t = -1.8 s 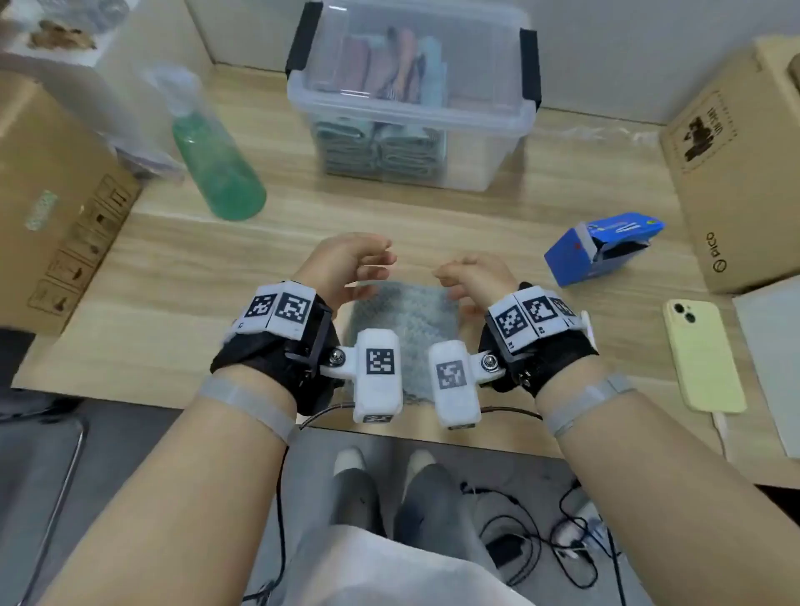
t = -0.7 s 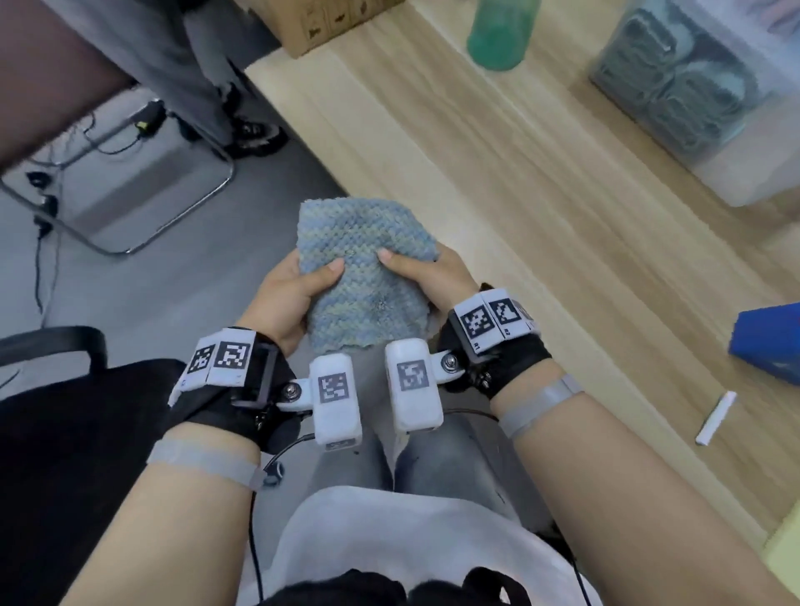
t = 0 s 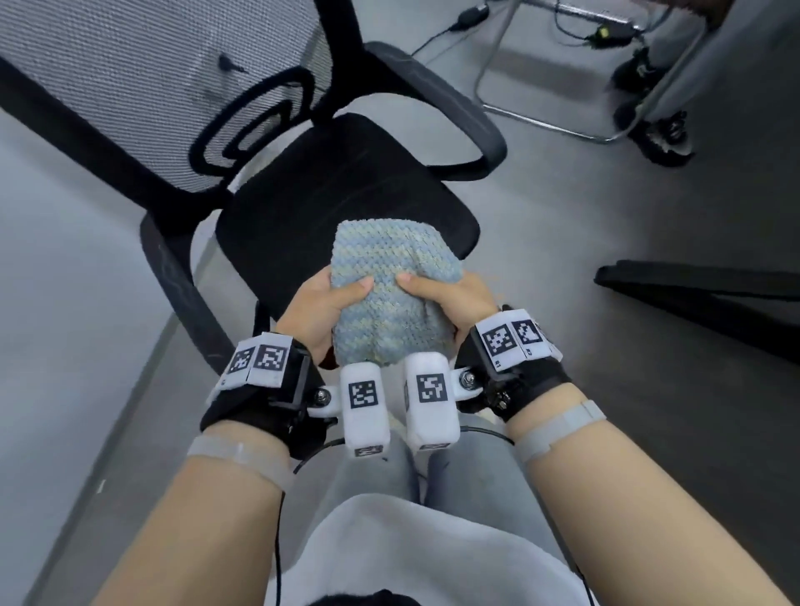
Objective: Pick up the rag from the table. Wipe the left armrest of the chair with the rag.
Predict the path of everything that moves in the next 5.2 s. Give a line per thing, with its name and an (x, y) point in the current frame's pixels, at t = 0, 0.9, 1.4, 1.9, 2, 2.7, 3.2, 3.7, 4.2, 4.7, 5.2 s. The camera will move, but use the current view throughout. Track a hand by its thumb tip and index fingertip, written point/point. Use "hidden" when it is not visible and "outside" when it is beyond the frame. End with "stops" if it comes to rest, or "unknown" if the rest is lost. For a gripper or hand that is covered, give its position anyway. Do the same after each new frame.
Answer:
blue-green knitted rag: (391, 289) (170, 292) (177, 323) (176, 336) (166, 307) (167, 316) (173, 312) (198, 320) (179, 294) (173, 286) (182, 288)
left hand: (374, 281)/(378, 261) (199, 367)/(200, 353) (218, 372)/(213, 346) (168, 366)/(201, 351) (161, 366)/(203, 350) (157, 365)/(214, 349) (174, 365)/(217, 354) (223, 344)/(215, 329) (212, 320)/(202, 311) (212, 323)/(197, 315) (194, 307)/(178, 306)
right hand: (392, 281)/(398, 276) (180, 314)/(189, 297) (204, 331)/(205, 333) (205, 338)/(191, 344) (187, 316)/(193, 317) (190, 324)/(200, 323) (197, 321)/(200, 318) (211, 331)/(221, 327) (198, 309)/(207, 309) (198, 292)/(185, 292) (203, 300)/(201, 303)

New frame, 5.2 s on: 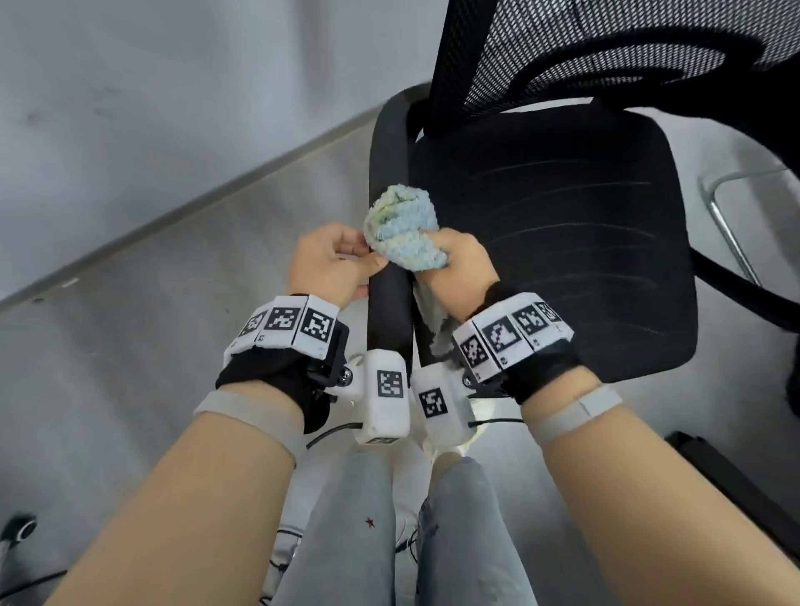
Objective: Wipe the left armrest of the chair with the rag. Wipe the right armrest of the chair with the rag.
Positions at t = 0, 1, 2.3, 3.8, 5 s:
blue-green knitted rag: (404, 229) (393, 192) outside outside outside
left hand: (386, 253)/(376, 245) (371, 297)/(367, 300) (761, 308)/(765, 287) (770, 415)/(764, 403) (754, 420)/(747, 427)
right hand: (405, 255)/(393, 253) (390, 227)/(380, 211) outside outside outside

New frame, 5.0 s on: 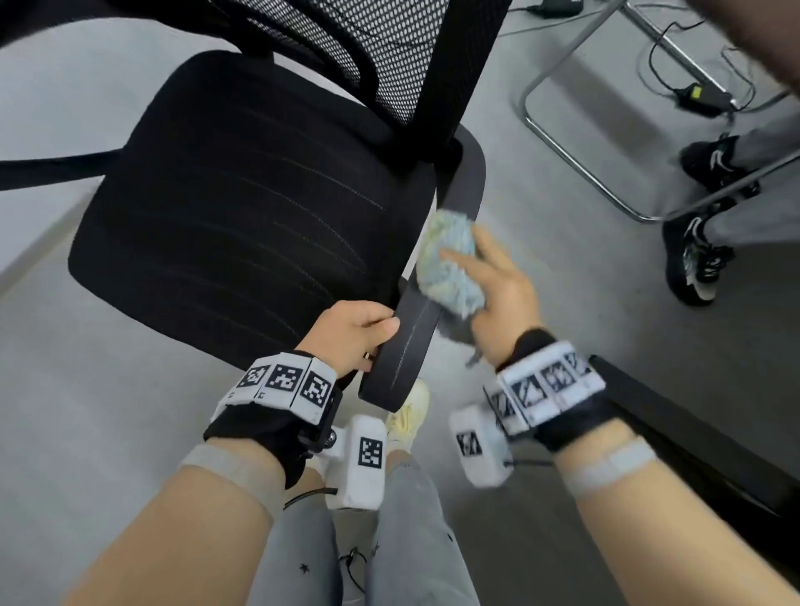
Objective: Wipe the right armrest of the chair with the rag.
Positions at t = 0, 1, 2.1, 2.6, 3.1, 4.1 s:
blue-green knitted rag: (448, 265) (447, 218) (444, 284) (451, 245) (447, 215) (348, 285)
left hand: (394, 322)/(405, 331) (391, 348)/(395, 360) (415, 316)/(419, 327) (419, 306)/(425, 319) (416, 319)/(415, 337) (325, 301)/(340, 289)
right hand: (449, 295)/(438, 252) (463, 244)/(454, 188) (448, 306)/(437, 249) (455, 269)/(442, 224) (457, 224)/(447, 187) (355, 305)/(329, 264)

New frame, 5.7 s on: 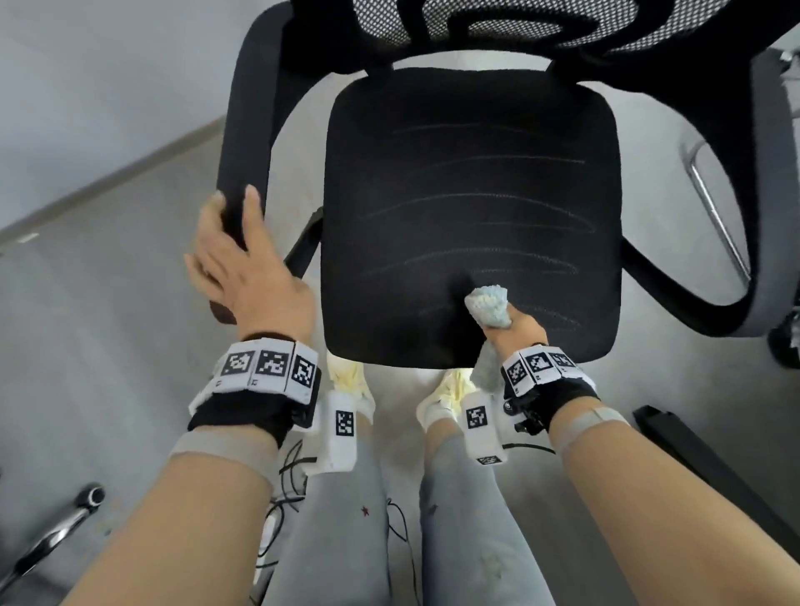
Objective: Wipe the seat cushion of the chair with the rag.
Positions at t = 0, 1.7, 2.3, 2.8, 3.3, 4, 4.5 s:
blue-green knitted rag: (489, 306) (391, 272) (456, 280) (460, 296) (440, 297) (536, 237) (592, 258)
left hand: (273, 288)/(242, 186) (353, 321)/(326, 242) (351, 321)/(324, 245) (352, 318)/(327, 246) (349, 320)/(327, 254) (343, 315)/(350, 248) (430, 328)/(422, 259)
right hand: (483, 316)/(489, 306) (391, 278)/(375, 257) (459, 298)/(443, 275) (452, 299)/(445, 287) (433, 307)/(422, 293) (528, 255)/(531, 246) (581, 268)/(583, 261)

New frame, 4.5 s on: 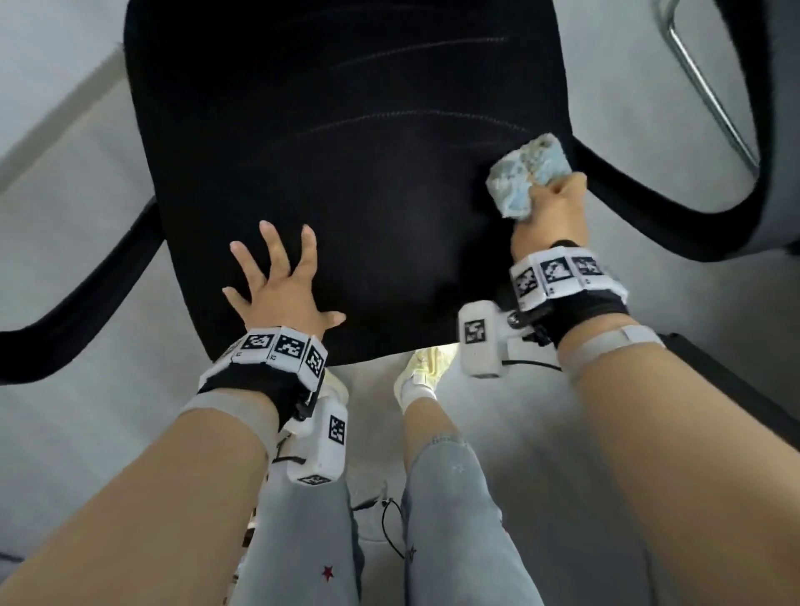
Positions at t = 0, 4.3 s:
blue-green knitted rag: (526, 176) (215, 179)
left hand: (340, 315)/(307, 226) (278, 260)/(172, 196)
right hand: (516, 194)/(514, 184) (244, 186)/(204, 208)

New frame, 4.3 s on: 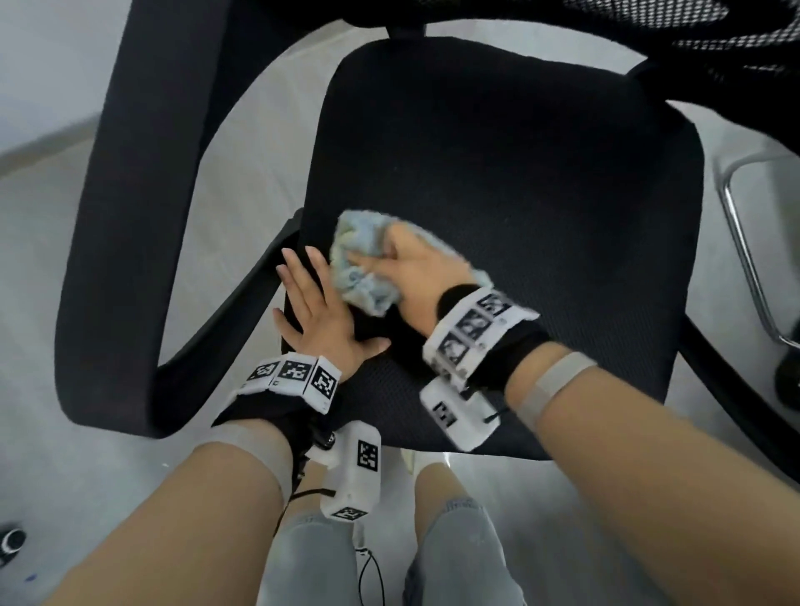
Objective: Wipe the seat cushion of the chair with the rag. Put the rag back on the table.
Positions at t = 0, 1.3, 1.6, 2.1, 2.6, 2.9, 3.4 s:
blue-green knitted rag: (375, 260) (520, 360) (477, 452) outside outside outside outside
left hand: (394, 340)/(312, 254) (370, 376)/(325, 293) (450, 440)/(381, 374) outside outside outside outside
right hand: (392, 268)/(365, 291) (512, 382)/(510, 345) (484, 466)/(479, 435) outside outside outside outside

